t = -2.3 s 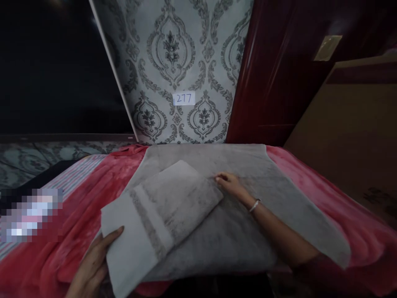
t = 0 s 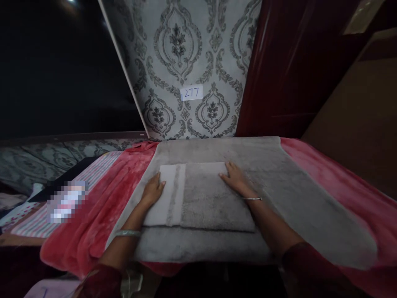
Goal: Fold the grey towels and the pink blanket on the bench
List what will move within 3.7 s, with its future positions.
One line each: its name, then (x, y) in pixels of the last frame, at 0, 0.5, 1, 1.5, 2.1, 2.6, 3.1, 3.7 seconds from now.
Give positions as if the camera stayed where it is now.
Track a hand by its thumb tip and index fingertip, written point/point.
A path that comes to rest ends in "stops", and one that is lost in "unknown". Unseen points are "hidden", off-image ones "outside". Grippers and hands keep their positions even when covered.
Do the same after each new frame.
small grey striped towel: (198, 195) (195, 194) (190, 193) (209, 166) (259, 191) (270, 224) outside hidden

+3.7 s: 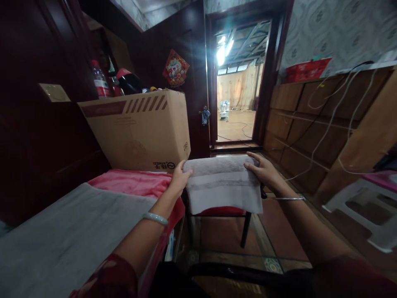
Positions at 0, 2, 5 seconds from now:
small grey striped towel: (223, 178) (202, 191) hidden
large grey towel: (68, 232) (68, 232) outside
left hand: (193, 171)/(187, 160) outside/(80, 288) unknown
right hand: (243, 165)/(244, 155) (174, 232)/(162, 219) (89, 194)/(93, 193)

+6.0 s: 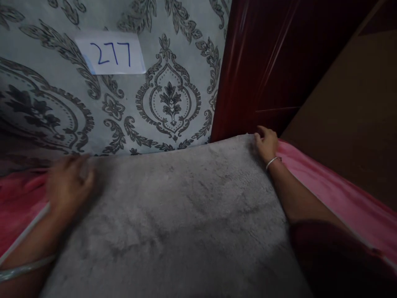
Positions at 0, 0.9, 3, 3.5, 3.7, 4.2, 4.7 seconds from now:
large grey towel: (180, 236) (193, 238) (220, 297) (228, 290) (220, 282) outside (206, 268)
left hand: (99, 165)/(95, 155) (97, 188)/(90, 180) unknown
right hand: (253, 133)/(254, 127) (279, 171)/(276, 164) unknown

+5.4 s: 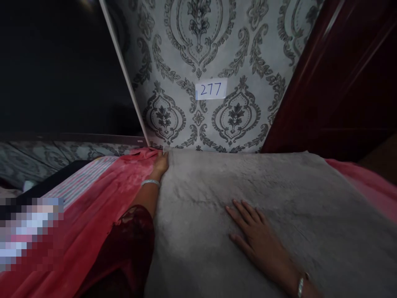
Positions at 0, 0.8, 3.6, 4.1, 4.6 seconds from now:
large grey towel: (248, 219) (242, 230) (246, 237) (251, 240) (247, 244)
left hand: (165, 162)/(167, 153) (194, 181)/(191, 172) (149, 191)/(149, 181) (145, 185)/(142, 181) (146, 187)/(145, 183)
right hand: (229, 233)/(225, 208) (229, 229)/(226, 204) outside/(394, 223) outside outside

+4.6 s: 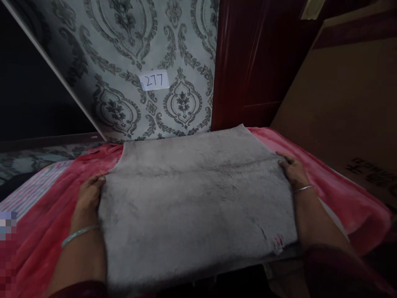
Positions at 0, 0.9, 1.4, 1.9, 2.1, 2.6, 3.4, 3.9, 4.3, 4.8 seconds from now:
right hand: (275, 158)/(274, 155) (281, 159)/(278, 154) (281, 161)/(278, 158) (280, 161)/(277, 158) (273, 158)/(271, 151) (211, 171)/(208, 164) (214, 172)/(215, 173) (215, 171)/(215, 172) (214, 170)/(212, 171) (216, 167)/(214, 165)

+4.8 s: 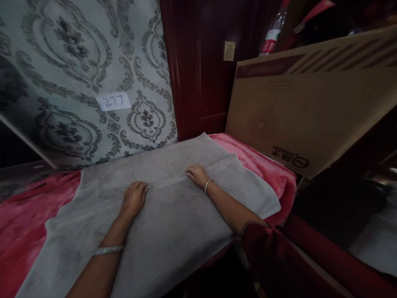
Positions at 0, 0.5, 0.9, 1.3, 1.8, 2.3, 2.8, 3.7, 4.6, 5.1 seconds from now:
large grey towel: (167, 199) (172, 199) (173, 198) (173, 195) (173, 196) (172, 197) (173, 203) (171, 207) (168, 206) (164, 206)
left hand: (146, 188)/(149, 186) (144, 187)/(146, 189) (144, 188)/(145, 189) (143, 187)/(144, 188) (142, 187)/(143, 187) (142, 188)/(145, 189) (141, 192)/(144, 190) (73, 222)/(78, 219) (63, 226)/(72, 220) (50, 224)/(54, 221)
right hand: (187, 174)/(185, 173) (233, 159)/(229, 156) (228, 153)/(227, 153) (230, 153)/(227, 152) (232, 156)/(231, 156) (233, 157)/(230, 155) (208, 169)/(205, 169) (216, 169)/(213, 166) (219, 168)/(214, 164) (222, 164)/(217, 162)

